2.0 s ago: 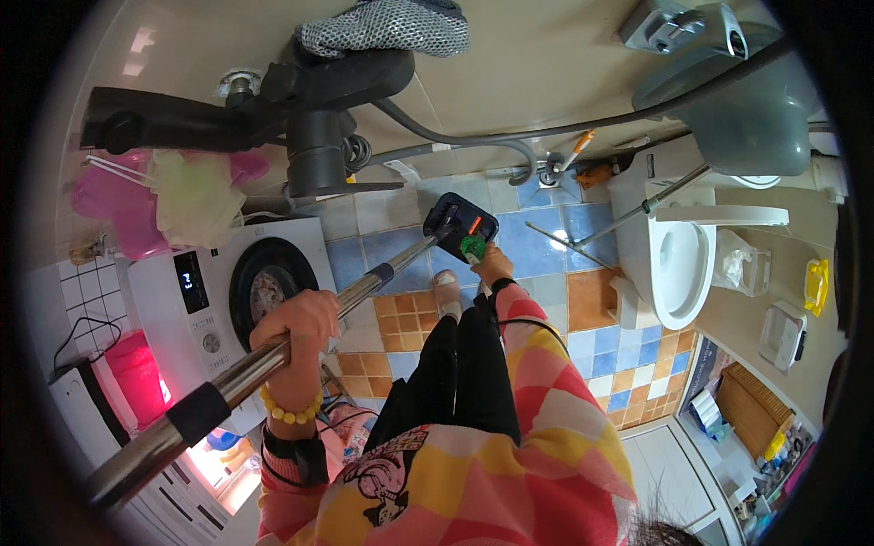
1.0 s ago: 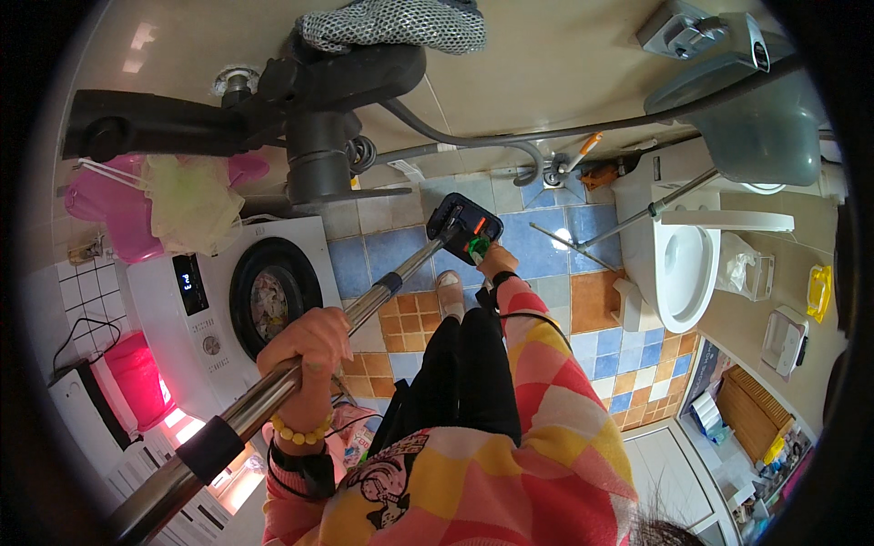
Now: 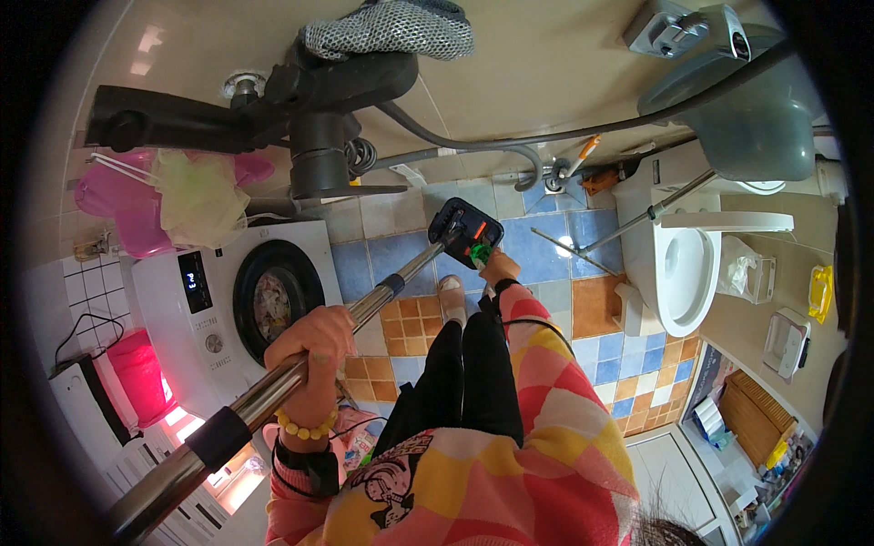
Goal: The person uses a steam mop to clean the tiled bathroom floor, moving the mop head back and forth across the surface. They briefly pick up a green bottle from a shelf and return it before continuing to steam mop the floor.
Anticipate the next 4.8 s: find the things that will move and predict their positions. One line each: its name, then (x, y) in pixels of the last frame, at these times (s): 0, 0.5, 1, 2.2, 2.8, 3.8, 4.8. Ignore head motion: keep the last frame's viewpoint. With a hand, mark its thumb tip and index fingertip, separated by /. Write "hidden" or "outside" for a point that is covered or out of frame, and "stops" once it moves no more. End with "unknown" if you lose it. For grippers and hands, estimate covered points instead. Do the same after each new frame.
mop with steel pole and dark grip: (332, 330) (331, 388) (202, 539) (263, 364) hidden (422, 322) hidden
bottle of green liquid with black cap: (479, 253) (484, 258) (522, 294) (536, 304) (544, 305) (517, 318) (333, 523)
left hand: (329, 346)/(332, 360) (355, 304)/(360, 332) (324, 247)/(336, 294) (430, 211)/(425, 252) (243, 243)/(281, 334) (455, 276)/(401, 221) (393, 508)/(394, 503)
right hand: (482, 273)/(493, 255) (482, 279)/(498, 259) (515, 312)/(536, 284) (529, 324)/(553, 295) (534, 325)/(557, 294) (511, 339)/(525, 298) (344, 525)/(322, 520)

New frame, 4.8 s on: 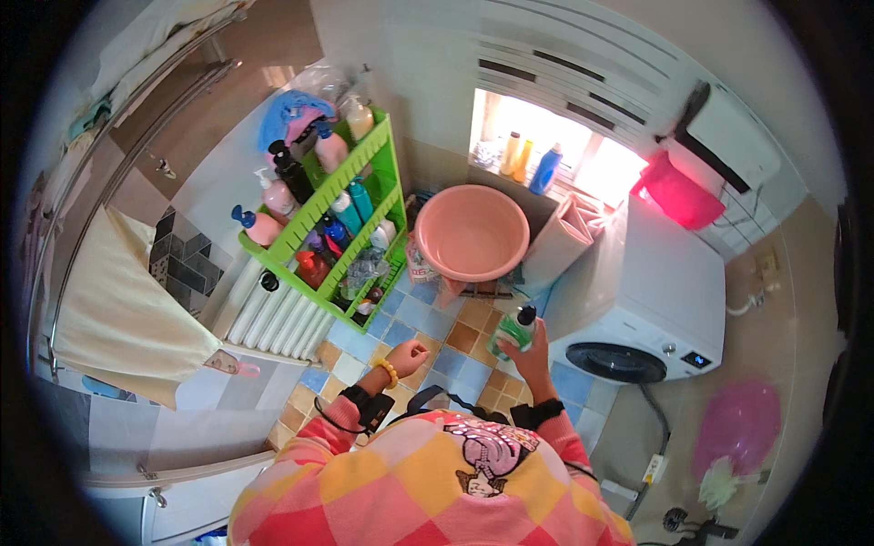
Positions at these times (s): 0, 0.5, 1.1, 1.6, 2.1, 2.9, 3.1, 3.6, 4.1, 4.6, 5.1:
bottle of green liquid with black cap: (513, 332) (392, 121) (344, 124) hidden hidden hidden hidden hidden hidden hidden hidden
left hand: (428, 356)/(424, 353) (367, 348)/(366, 350) (366, 341)/(368, 345) (385, 304)/(386, 305) (481, 361)/(479, 361) (598, 505)/(595, 503) (605, 506)/(602, 504) (652, 508)/(651, 507) (668, 531)/(675, 527) (676, 529)/(679, 524) (682, 526)/(683, 525)
right hand: (503, 343)/(524, 319) (383, 127)/(403, 110) (337, 136)/(354, 108) (419, 202)/(425, 191) (596, 463)/(596, 465) unknown

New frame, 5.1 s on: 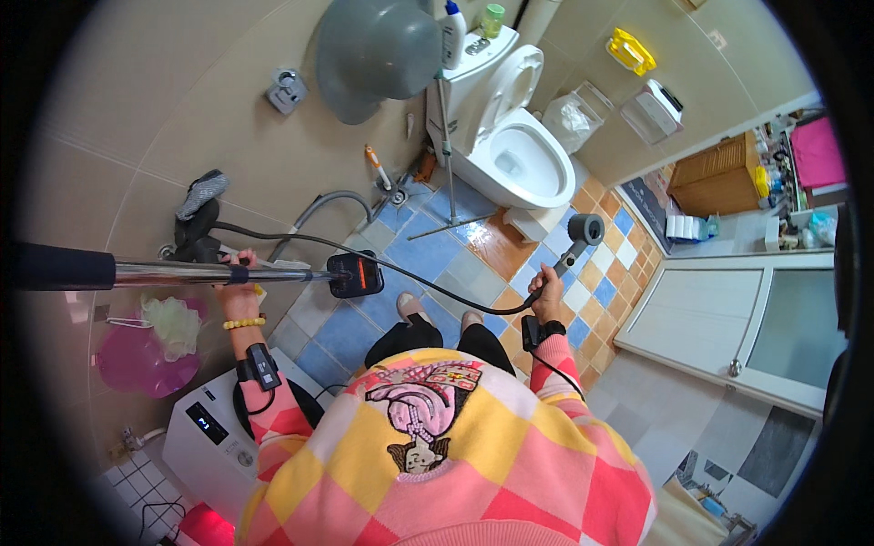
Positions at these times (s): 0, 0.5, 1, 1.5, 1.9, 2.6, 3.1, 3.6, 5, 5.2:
gray handheld shower head: (574, 250) (599, 286) (602, 292) (599, 282) (591, 288) (590, 285) (592, 295) (622, 331) (611, 423) (609, 409)
left hand: (233, 261)/(231, 257) (229, 247)/(233, 246) (233, 236)/(229, 238) (190, 219)/(186, 223) (184, 231)/(186, 222) (243, 259)/(237, 255) (239, 269)/(230, 257) (361, 366)/(360, 361) (423, 448)/(421, 444) (439, 460)/(439, 456)
right hand: (545, 264)/(545, 277) (577, 295)/(576, 310) (580, 301)/(579, 314) (573, 294)/(571, 309) (566, 300)/(564, 315) (565, 298)/(563, 312) (566, 308)/(566, 321) (609, 333)/(598, 342) (615, 423)/(600, 423) (611, 408)/(595, 411)

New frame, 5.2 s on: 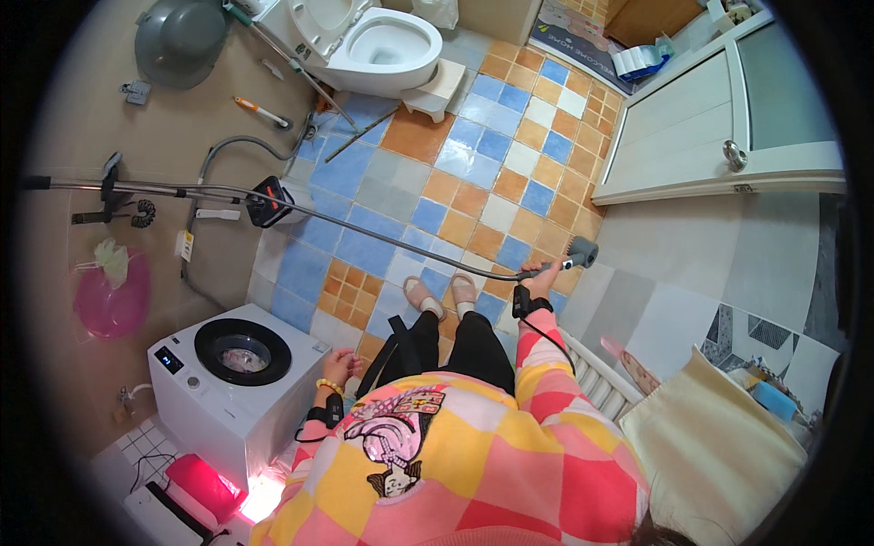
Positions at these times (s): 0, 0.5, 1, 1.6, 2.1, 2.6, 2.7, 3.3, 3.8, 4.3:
gray handheld shower head: (568, 261) (545, 227) (531, 203) (560, 215) (519, 178) (463, 164) (441, 171) (346, 367) (362, 393) (346, 368)
left hand: (348, 355)/(351, 351) (363, 382)/(364, 377) (370, 390)/(372, 386) (369, 389)/(371, 384) (374, 396)/(377, 392) (392, 399)/(395, 397) (395, 399)/(399, 398) (410, 413)/(412, 407) (439, 426)/(438, 421) (460, 415)/(459, 410)
right hand: (568, 257)/(544, 265) (523, 227)/(516, 242) (509, 205)/(505, 221) (536, 206)/(530, 218) (488, 183)/(485, 199) (445, 204)/(453, 216) (432, 217)/(442, 228) (366, 348)/(363, 339) (359, 361)/(358, 358) (340, 338)/(338, 336)

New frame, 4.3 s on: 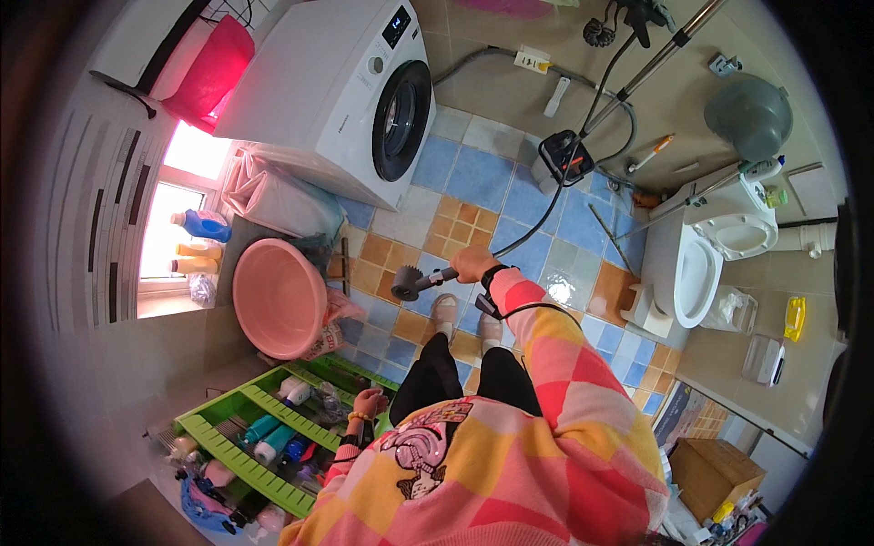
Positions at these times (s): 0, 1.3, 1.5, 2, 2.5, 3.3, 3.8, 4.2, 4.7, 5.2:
gray handheld shower head: (425, 281) (431, 429) (440, 437) (461, 416) (482, 462) (506, 489) (517, 461) (515, 445) (536, 410) (533, 383)
left hand: (377, 393)/(380, 390) (445, 468)/(446, 462) (448, 471)/(450, 466) (464, 465)/(465, 460) (522, 481)/(522, 475) (538, 497)/(538, 492) (536, 497)/(536, 492) (535, 496)/(535, 492) (530, 494)/(529, 489) (524, 484)/(523, 479)
right hand: (462, 276)/(462, 272) (455, 407)/(451, 402) (466, 418)/(462, 412) (493, 409)/(493, 402) (510, 442)/(508, 435) (528, 467)/(523, 461) (544, 445)/(541, 438) (547, 434)/(546, 426) (568, 408)/(566, 399) (568, 382)/(567, 376)

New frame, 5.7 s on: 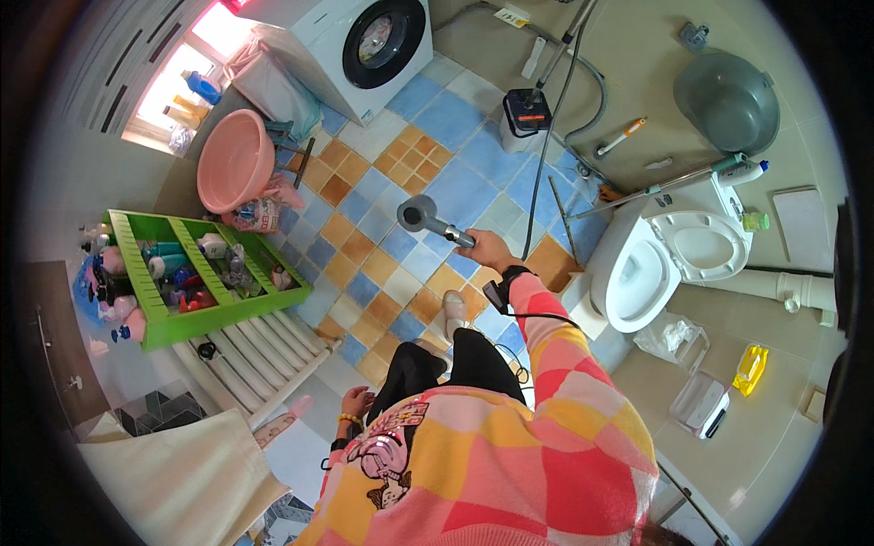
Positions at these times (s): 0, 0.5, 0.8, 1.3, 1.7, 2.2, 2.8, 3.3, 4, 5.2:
gray handheld shower head: (434, 224) (527, 192) (593, 195) (635, 175) (665, 137) (684, 111) (678, 150) (666, 219) (601, 258) (330, 432)
left hand: (364, 389)/(367, 386) (345, 345)/(349, 342) (322, 287)/(328, 286) (301, 237)/(306, 237) (311, 211)/(315, 212) (344, 164)/(344, 169) (364, 136)/(359, 143) (396, 95)/(398, 99) (398, 87)/(397, 88) (424, 120)/(423, 122)
right hand: (458, 252)/(466, 244) (519, 226)/(526, 231) (557, 215)/(555, 226) (598, 167)/(589, 181) (622, 130)/(614, 141) (645, 106)/(634, 117) (640, 139)/(634, 146) (632, 189)/(622, 194) (582, 222)/(573, 224) (348, 407)/(343, 395)

